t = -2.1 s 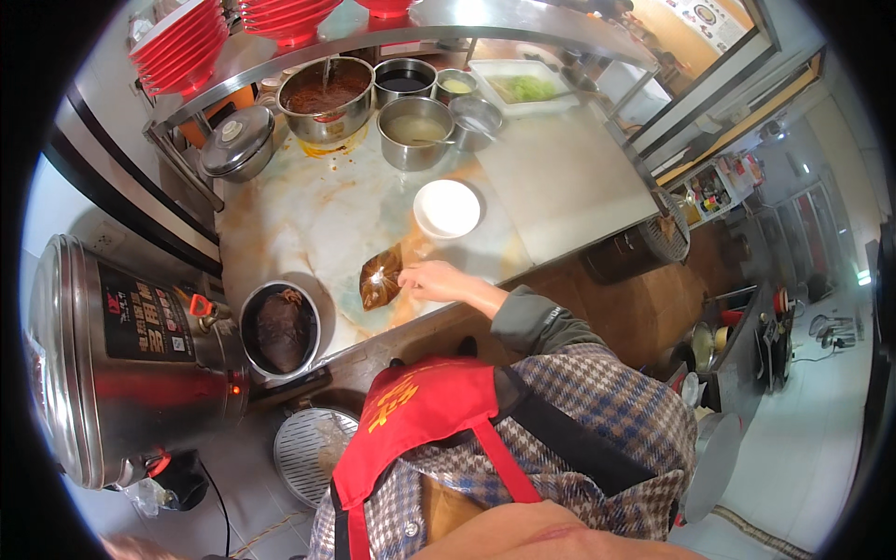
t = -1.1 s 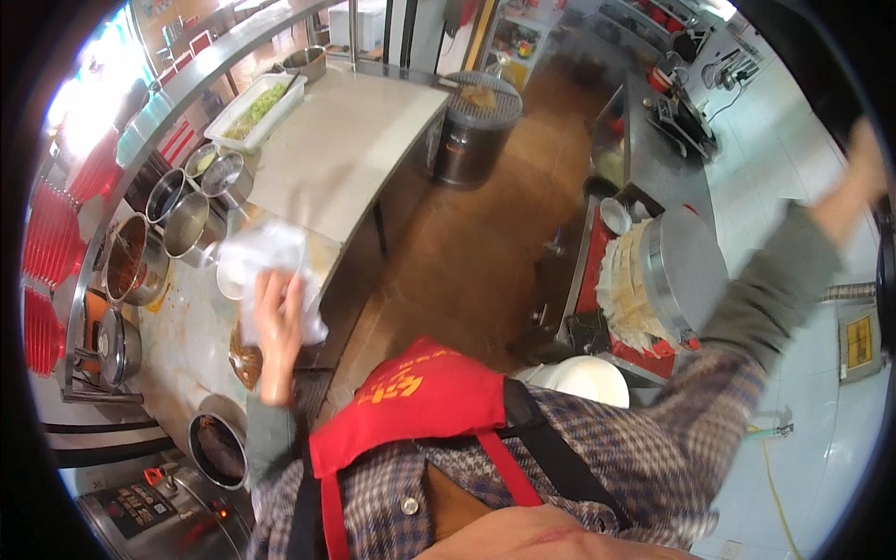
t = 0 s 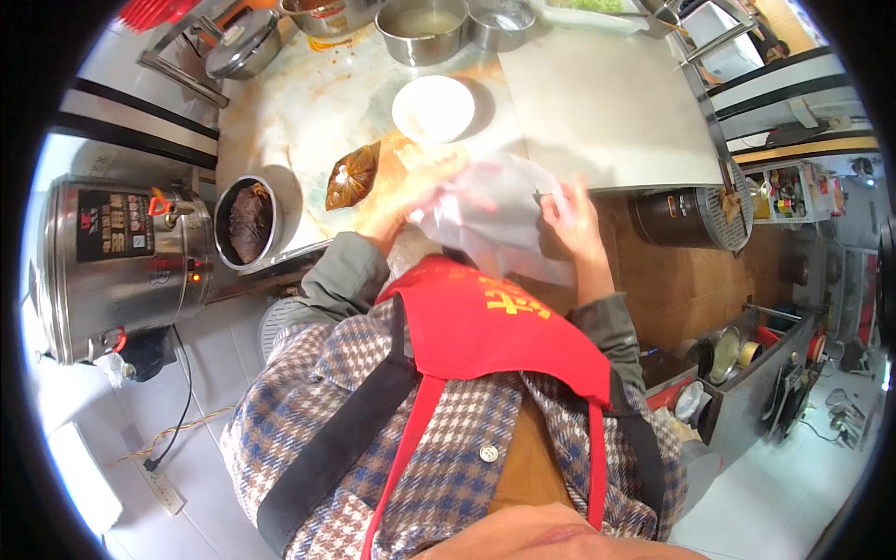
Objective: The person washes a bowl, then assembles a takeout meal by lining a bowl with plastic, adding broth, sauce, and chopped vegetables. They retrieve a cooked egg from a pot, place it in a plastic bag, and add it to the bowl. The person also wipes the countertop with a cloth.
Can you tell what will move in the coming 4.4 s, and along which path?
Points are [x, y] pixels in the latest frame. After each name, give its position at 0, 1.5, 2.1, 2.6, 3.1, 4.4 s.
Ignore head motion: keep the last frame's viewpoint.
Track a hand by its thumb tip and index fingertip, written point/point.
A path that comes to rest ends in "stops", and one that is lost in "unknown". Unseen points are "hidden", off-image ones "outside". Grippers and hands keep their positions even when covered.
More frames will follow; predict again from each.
clear plastic bag: [490, 210] [446, 136] [428, 114] [430, 113] [446, 130] [446, 130]
pair of long chopsticks: hidden [613, 16] [613, 16] [613, 16] [613, 16] outside
left hand: [465, 155]/[479, 169] [365, 152]/[365, 151] [376, 128]/[386, 128] [386, 118]/[383, 130] [410, 136]/[402, 129] [438, 194]/[438, 195]
right hand: [563, 181]/[533, 190] [519, 122]/[510, 125] [470, 93]/[470, 96] [467, 93]/[470, 95] [613, 47]/[613, 44] outside

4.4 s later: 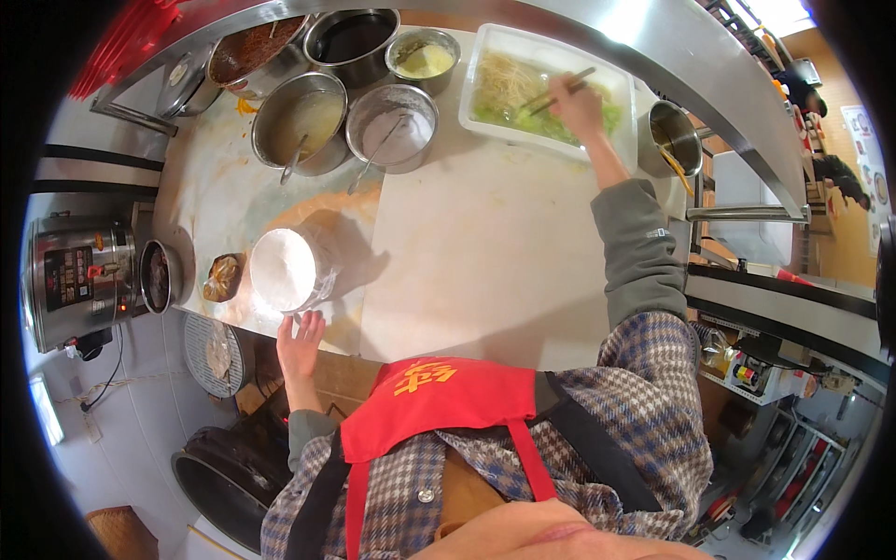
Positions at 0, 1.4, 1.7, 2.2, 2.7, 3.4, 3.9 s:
white paper bowl: [286, 270] [470, 182] [472, 172] [468, 171] [467, 176] [467, 176] [473, 182]
clear plastic bag: [293, 270] [473, 189] [475, 177] [472, 178] [469, 181] [469, 182] [475, 187]
pair of long chopsticks: [557, 92] [548, 99] [568, 99] [568, 121] [541, 89] [598, 91] [625, 114]
left hand: [282, 321]/[293, 312] [445, 205]/[437, 193] [455, 191]/[445, 184] [453, 197]/[441, 183] [450, 203]/[438, 186] [452, 200]/[439, 186] [454, 209]/[443, 190]
right hand: [557, 82]/[557, 90] [554, 83]/[553, 90] [580, 90]/[575, 94] [576, 101]/[574, 108] [547, 73]/[542, 80] [625, 87]/[619, 90] [628, 100]/[624, 107]

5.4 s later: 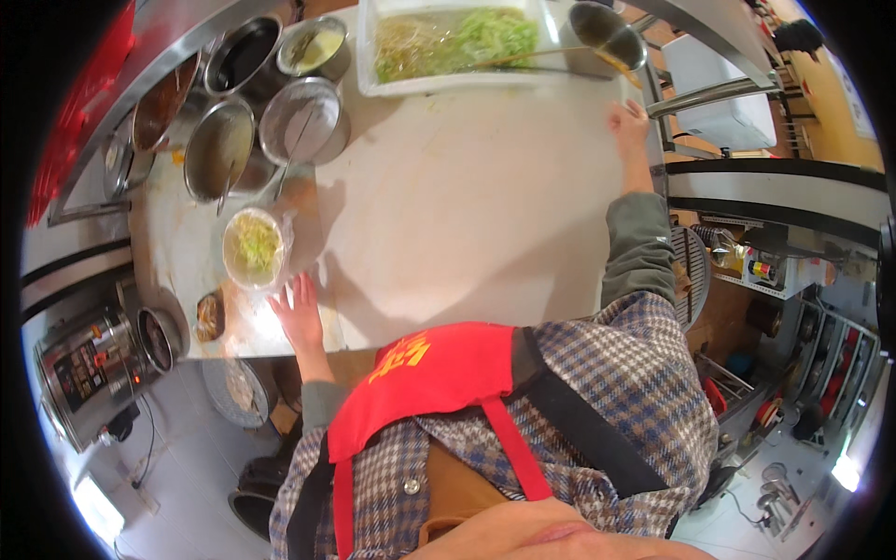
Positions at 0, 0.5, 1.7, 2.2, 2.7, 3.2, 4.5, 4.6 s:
yellow-handled brush: [619, 66] [610, 30] [597, 294] [585, 278] stops
metal steamer lid with red handles: hidden hidden [529, 559] [529, 559] [518, 546] outside [643, 487] [643, 487]
left hand: [269, 297]/[282, 279] [300, 324]/[304, 310] [432, 276]/[443, 258] [580, 478]/[589, 473] [582, 546]/[575, 538] [594, 536]/[587, 534] [554, 539]/[556, 537] [555, 536]/[558, 533]
right hand: [609, 99]/[622, 97] [611, 22]/[610, 29] [600, 293]/[588, 285] outside/[499, 556] outside/[442, 558] outside outside outside

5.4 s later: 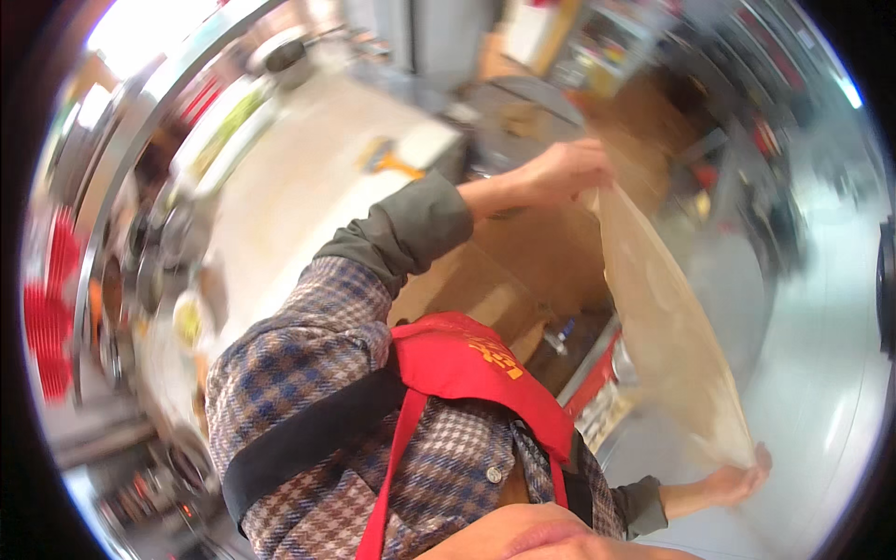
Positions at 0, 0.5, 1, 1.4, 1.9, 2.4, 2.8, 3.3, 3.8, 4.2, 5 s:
beige steamer cloth: [669, 329] [272, 165] [285, 227] [286, 227] [274, 217] [278, 204] [232, 161] [216, 142] [214, 130] [247, 127] [456, 202]
white steamed noodle sheet: hidden [285, 174] [289, 190] [291, 201] [294, 211] stops
left hand: [597, 183]/[604, 181] [181, 267]/[180, 252] [290, 350]/[278, 338] [263, 316]/[259, 315] [233, 293]/[227, 290] [212, 260]/[209, 258] [159, 206]/[154, 206] [130, 174]/[127, 173] [117, 156]/[112, 156] [168, 227]/[164, 224] [470, 226]/[468, 202]
right hand: [751, 471]/[757, 449] [480, 131]/[476, 123] [407, 197]/[396, 194] [400, 186]/[395, 185] [387, 158]/[385, 157] [353, 127]/[358, 127] [300, 50]/[308, 46] [297, 4]/[303, 1] outside [362, 44]/[367, 40] [575, 257]/[583, 238]

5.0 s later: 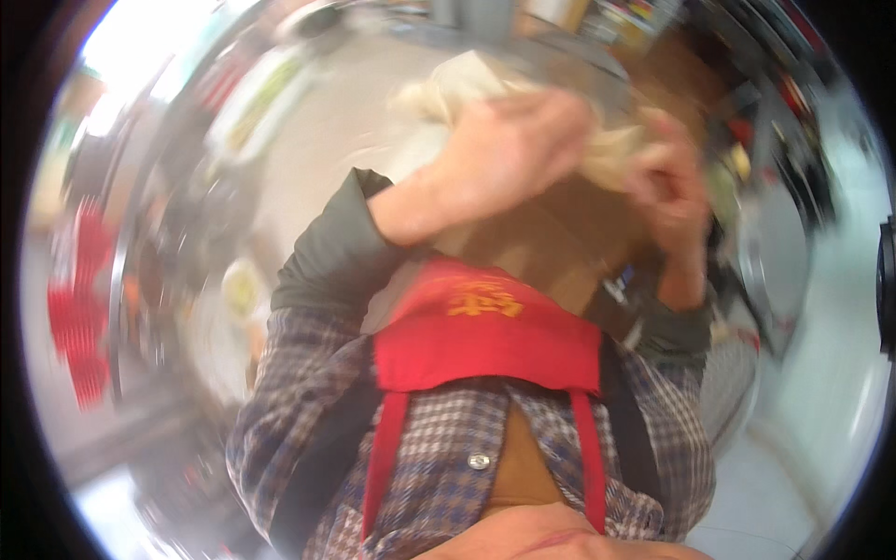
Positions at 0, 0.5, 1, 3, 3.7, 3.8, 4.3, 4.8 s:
yellow-handled brush: [448, 116] [448, 116] [448, 118] [335, 185] [319, 28] [304, 39] [305, 54] [305, 54]
beige steamer cloth: [539, 119] [724, 431] hidden hidden hidden hidden hidden hidden
left hand: [560, 135]/[558, 113] [500, 188]/[509, 176] [363, 249]/[362, 242] [352, 333]/[350, 328] [339, 268]/[338, 265] [343, 272]/[342, 269] [280, 317]/[276, 320] [278, 321]/[275, 315]
right hand: [646, 169]/[651, 152] [776, 412]/[782, 407] [488, 141]/[500, 122] [358, 194]/[362, 192] [355, 14]/[349, 19] [338, 20]/[330, 27] [482, 96]/[475, 78] [530, 153]/[519, 141]

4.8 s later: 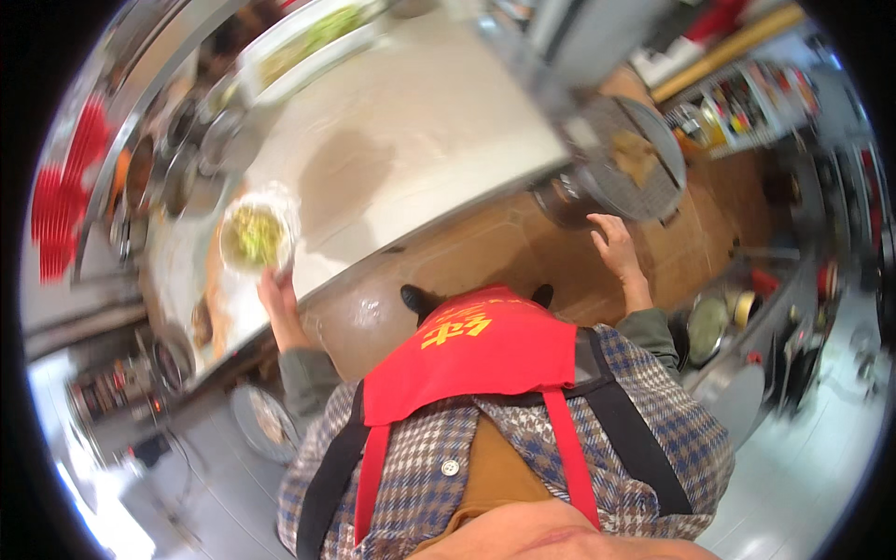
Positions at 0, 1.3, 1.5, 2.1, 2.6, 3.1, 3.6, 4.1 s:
white paper bowl: [256, 235] [702, 86] [685, 72] outside outside outside outside outside
clear plastic bag: [262, 231] [703, 89] [685, 74] outside outside outside outside outside
left hand: [272, 267]/[271, 257] [685, 104]/[671, 92] [672, 94]/[659, 90] outside outside outside outside [649, 1]/[634, 2]
right hand: [598, 235]/[595, 219] [723, 166]/[723, 155] [724, 35]/[724, 18] outside [700, 94]/[698, 96] outside [627, 3]/[625, 6] outside

